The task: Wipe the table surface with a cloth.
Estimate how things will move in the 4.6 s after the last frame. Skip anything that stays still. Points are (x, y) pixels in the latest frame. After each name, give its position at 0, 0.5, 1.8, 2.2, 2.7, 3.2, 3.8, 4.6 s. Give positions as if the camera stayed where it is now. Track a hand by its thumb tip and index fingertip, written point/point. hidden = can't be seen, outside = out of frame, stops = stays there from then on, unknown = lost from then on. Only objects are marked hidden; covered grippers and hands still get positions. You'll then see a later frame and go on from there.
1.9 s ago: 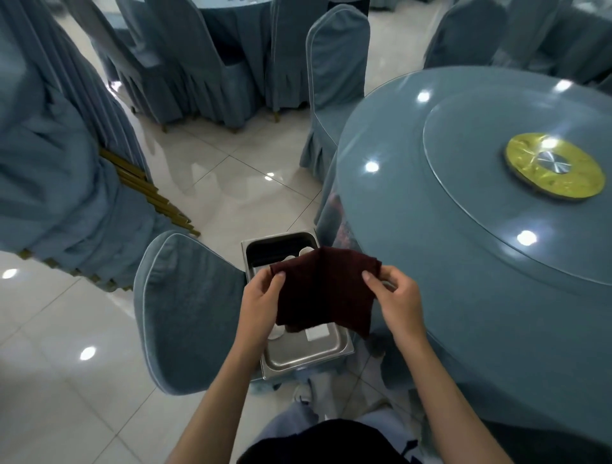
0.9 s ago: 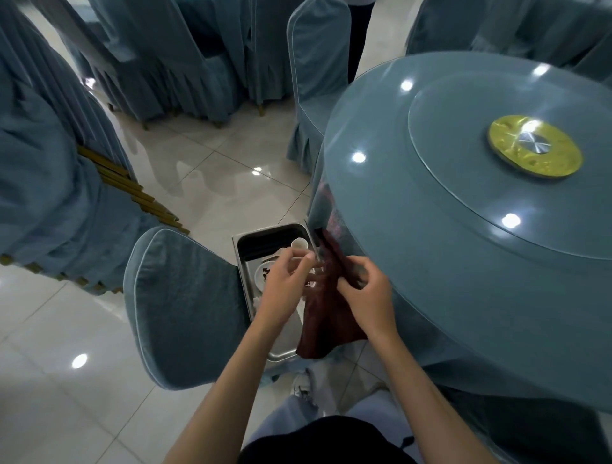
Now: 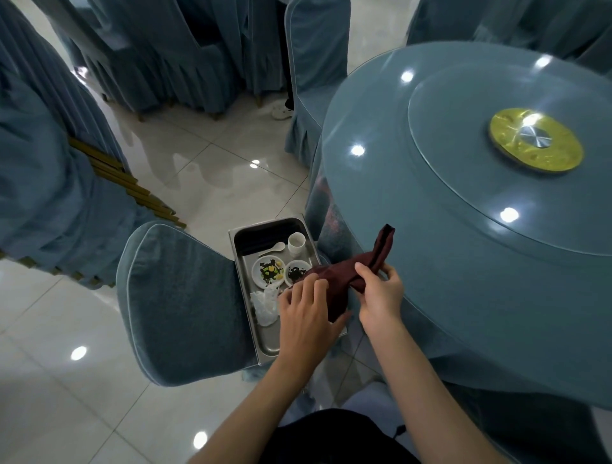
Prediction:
dark maroon cloth: (342, 276) (344, 271) (328, 297) (326, 279) (321, 274) (300, 303) (289, 295) (283, 299)
left hand: (346, 311)/(325, 291) (338, 306)/(325, 276) (327, 291)/(322, 294) (323, 295)/(322, 288) (311, 291)/(314, 278) (285, 284)/(293, 277) (251, 269)/(257, 270) (242, 258)/(247, 266)
right hand: (356, 265)/(370, 258) (356, 265)/(374, 258) (336, 287)/(333, 283) (334, 284)/(333, 274) (332, 275)/(316, 276) (337, 306)/(323, 296) (348, 289)/(345, 281) (328, 303)/(337, 278)

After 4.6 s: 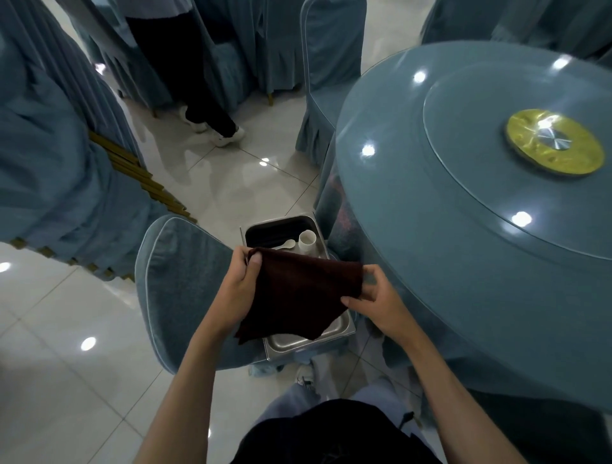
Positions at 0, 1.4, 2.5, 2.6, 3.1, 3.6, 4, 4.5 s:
dark maroon cloth: (298, 294) (312, 312) (304, 300) (308, 305) (314, 327) (309, 321) (307, 324) (302, 319)
left hand: (259, 252)/(264, 260) (276, 338)/(279, 312) (266, 291)/(272, 277) (272, 310)/(275, 285) (285, 343)/(285, 326) (300, 326)/(287, 319) (290, 336)/(296, 313) (289, 322)/(289, 309)
right hand: (343, 300)/(352, 275) (351, 319)/(347, 292) (342, 299)/(339, 286) (345, 307)/(342, 294) (345, 328)/(339, 311) (329, 323)/(325, 307) (324, 321)/(311, 309) (318, 322)/(306, 305)

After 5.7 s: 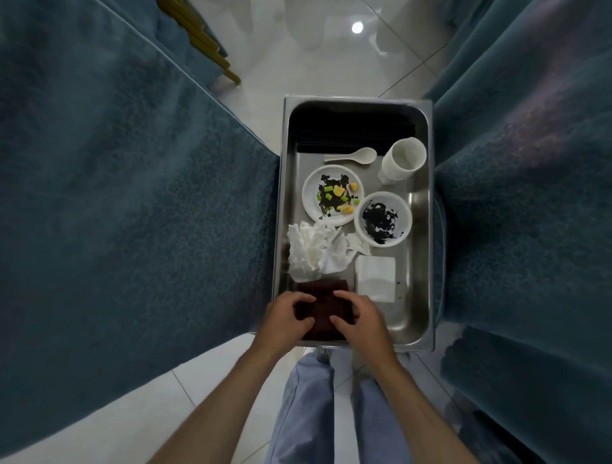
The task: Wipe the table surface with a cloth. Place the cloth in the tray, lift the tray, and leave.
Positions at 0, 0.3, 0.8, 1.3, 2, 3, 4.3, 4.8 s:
dark maroon cloth: (322, 308) (324, 303) (321, 306) (321, 304) (313, 318) outside hidden hidden
steel tray with dishes and napkins: (356, 220) (356, 220) (356, 220) (354, 221) (353, 236) hidden hidden hidden
left hand: (310, 320)/(315, 297) (303, 315)/(313, 289) (311, 315)/(305, 303) (290, 271)/(277, 254) (278, 280)/(282, 274) unknown
right hand: (332, 318)/(333, 293) (326, 314)/(337, 287) (355, 317)/(352, 298) (413, 285)/(432, 266) (422, 300)/(422, 287) unknown

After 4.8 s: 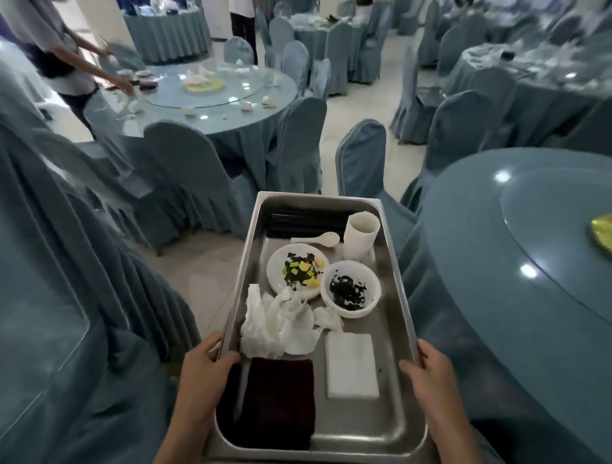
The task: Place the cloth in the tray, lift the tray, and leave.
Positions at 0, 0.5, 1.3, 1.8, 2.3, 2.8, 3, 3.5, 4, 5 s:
dark maroon cloth: (278, 400) (271, 240) (302, 118) (316, 89) (349, 72) (361, 55) (362, 48) (352, 38) (325, 33) (272, 21)
steel tray with dishes and napkins: (320, 316) (305, 207) (325, 105) (338, 79) (364, 65) (372, 50) (372, 44) (356, 35) (325, 30) (267, 18)
left hand: (237, 364)/(249, 338) (249, 219)/(255, 202) (290, 105)/(295, 94) (308, 78)/(313, 70) (340, 65)/(344, 59) (355, 47)/(355, 47) (356, 41)/(355, 41) (345, 31)/(345, 31) (316, 27)/(317, 27) (263, 14)/(263, 14)
right hand: (401, 367)/(392, 352) (351, 236)/(346, 225) (353, 119)/(351, 113) (356, 91)/(355, 85) (383, 70)/(384, 70) (389, 50)/(388, 50) (388, 42)/(387, 42) (372, 35)/(373, 33) (340, 26)/(342, 27) (278, 15)/(280, 16)

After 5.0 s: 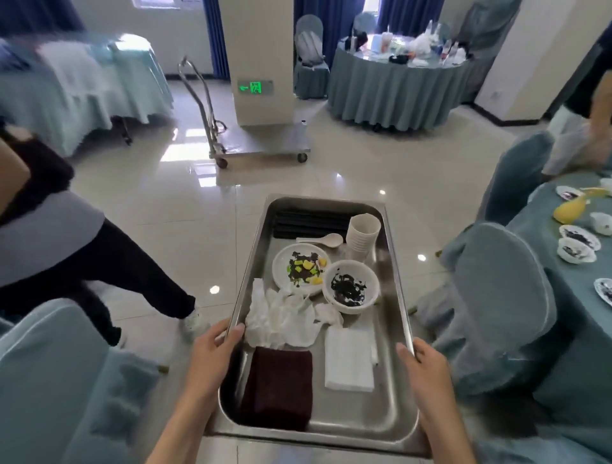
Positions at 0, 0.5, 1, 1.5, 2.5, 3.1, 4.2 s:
dark maroon cloth: (279, 387) (296, 207) (287, 131) (270, 97) (262, 63) (257, 87) (262, 138)
steel tray with dishes and napkins: (323, 315) (318, 174) (299, 110) (279, 82) (266, 54) (262, 82) (267, 131)
left hand: (245, 327)/(253, 327) (273, 178)/(275, 187) (267, 116)/(269, 120) (255, 87)/(257, 87) (250, 56)/(251, 56) (248, 84)/(249, 84) (253, 135)/(254, 137)
right hand: (397, 351)/(405, 368) (363, 188)/(365, 196) (333, 120)/(337, 121) (307, 89)/(310, 87) (287, 60)/(289, 58) (280, 87)/(281, 87) (281, 135)/(281, 135)

